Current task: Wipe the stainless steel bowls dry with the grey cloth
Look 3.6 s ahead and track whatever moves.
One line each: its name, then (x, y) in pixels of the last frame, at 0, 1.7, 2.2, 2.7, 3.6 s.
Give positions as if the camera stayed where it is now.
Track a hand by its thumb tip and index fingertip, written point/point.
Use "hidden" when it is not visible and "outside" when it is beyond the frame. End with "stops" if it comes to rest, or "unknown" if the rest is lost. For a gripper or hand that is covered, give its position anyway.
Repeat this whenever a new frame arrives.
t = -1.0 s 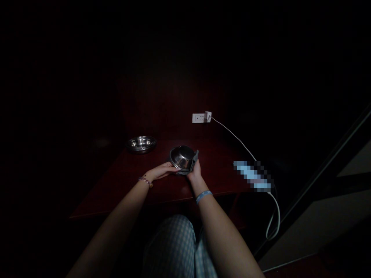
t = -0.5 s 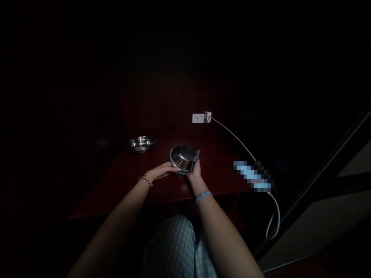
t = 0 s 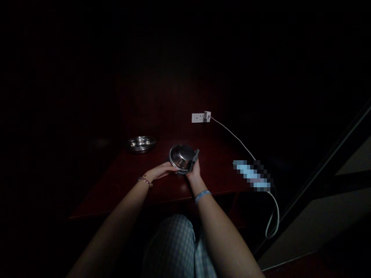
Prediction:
small stainless steel bowl: (182, 158) (180, 159) (176, 161) (175, 161) (170, 162)
grey cloth: (194, 161) (191, 160) (188, 160) (188, 158) (188, 153)
left hand: (178, 170)/(180, 168) (173, 152)/(173, 154) (171, 150)/(171, 151) (168, 151)/(170, 152) (163, 149)/(163, 153)

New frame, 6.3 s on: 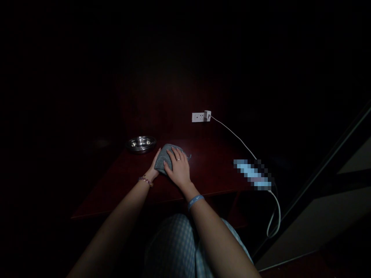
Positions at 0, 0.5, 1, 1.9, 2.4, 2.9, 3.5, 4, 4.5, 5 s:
small stainless steel bowl: (170, 161) (169, 163) (164, 156) (167, 157) (169, 160) (172, 159) (169, 162) (165, 156) (160, 153) (162, 152)
grey cloth: (166, 157) (169, 156) (166, 155) (169, 153) (164, 157) (164, 157) (170, 155) (173, 154) (169, 156) (190, 153)
left hand: (164, 146)/(168, 149) (165, 150)/(167, 150) (155, 152)/(160, 147) (159, 151)/(163, 148) (161, 153)/(164, 149) (162, 157)/(162, 149) (167, 151)/(168, 150) (157, 147)/(163, 145) (150, 148)/(156, 143) (151, 147)/(156, 143)
right hand: (164, 161)/(166, 150) (173, 156)/(174, 148) (170, 159)/(173, 147) (165, 165)/(168, 148) (162, 169)/(159, 155) (162, 166)/(161, 155) (171, 157)/(170, 149) (174, 155)/(173, 145) (169, 158)/(167, 148) (200, 155)/(193, 148)

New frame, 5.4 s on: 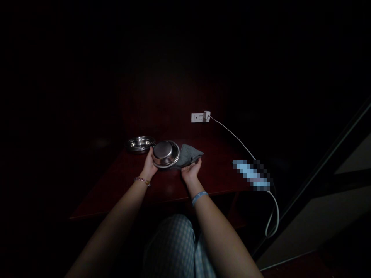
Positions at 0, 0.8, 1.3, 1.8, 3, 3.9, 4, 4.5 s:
small stainless steel bowl: (166, 154) (170, 158) (177, 156) (179, 155) (170, 150) stops
grey cloth: (188, 155) (181, 161) (187, 161) (189, 160) (173, 159) (173, 161) (173, 161) (178, 159)
left hand: (153, 147)/(158, 143) (161, 146)/(163, 148) (166, 149)/(170, 149) (170, 152)/(170, 153) (161, 147)/(163, 147) (159, 145)/(162, 153) (159, 145)/(162, 153) (161, 148)/(164, 153)
right hand: (199, 157)/(189, 150) (184, 151)/(177, 152) (192, 154)/(184, 152) (192, 154)/(184, 152) (179, 153)/(175, 154) (179, 149)/(174, 157) (179, 149)/(174, 158) (183, 151)/(179, 157)

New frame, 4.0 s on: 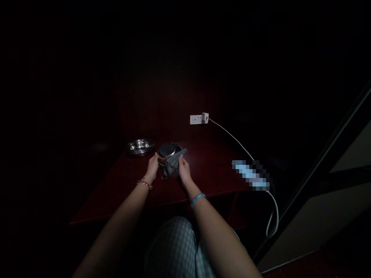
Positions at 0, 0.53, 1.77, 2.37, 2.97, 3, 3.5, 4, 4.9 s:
small stainless steel bowl: (169, 154) (170, 154) (175, 161) (180, 158) stops
grey cloth: (173, 163) (178, 161) hidden (189, 165) (189, 165) (189, 165) (189, 166) (188, 168) (188, 169)
left hand: (159, 148)/(162, 155) (161, 150)/(163, 156) (168, 151)/(169, 155) (169, 151)/(166, 159) (169, 152)/(167, 161) (169, 152)/(167, 161) (169, 152)/(167, 161) (165, 150)/(166, 158) (168, 152)/(168, 156)

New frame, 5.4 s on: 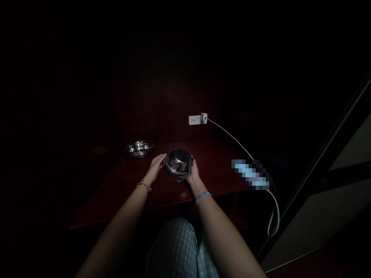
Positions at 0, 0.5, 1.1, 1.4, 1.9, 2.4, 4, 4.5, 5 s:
small stainless steel bowl: (179, 161) (179, 162) (178, 162) (176, 163) (175, 163) (174, 156) (161, 156) (166, 159) (166, 158)
grey cloth: (188, 171) (189, 169) (188, 169) (187, 167) (186, 167) (181, 161) (160, 165) (158, 166) (163, 166)
left hand: (166, 155)/(166, 157) (168, 155)/(166, 159) (169, 155)/(168, 158) (167, 154)/(167, 157) (167, 153)/(168, 156) (166, 153)/(165, 156) (153, 147)/(162, 153) (158, 148)/(166, 154) unknown
right hand: (188, 155)/(185, 156) (188, 155)/(186, 156) (188, 155)/(185, 156) (187, 154)/(183, 157) (188, 155)/(181, 156) (186, 154)/(181, 154) (158, 172)/(155, 168) (156, 176)/(156, 169) (158, 170)/(160, 172)

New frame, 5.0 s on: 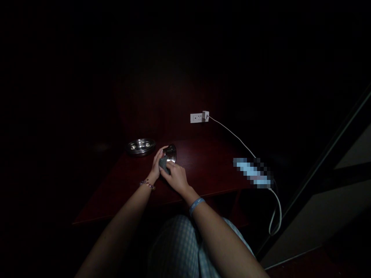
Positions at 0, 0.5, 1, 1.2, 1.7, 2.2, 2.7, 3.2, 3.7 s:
grey cloth: (164, 164) (168, 167) (177, 165) (177, 164) (192, 149) (168, 156) (170, 159) (159, 160) (170, 160)
right hand: (159, 168)/(161, 170) (167, 155)/(165, 164) (178, 146)/(176, 159) (179, 145)/(177, 158) (197, 145)/(192, 146) (178, 158)/(170, 149) (179, 161)/(175, 156) (158, 168)/(155, 157) (173, 162)/(166, 156)

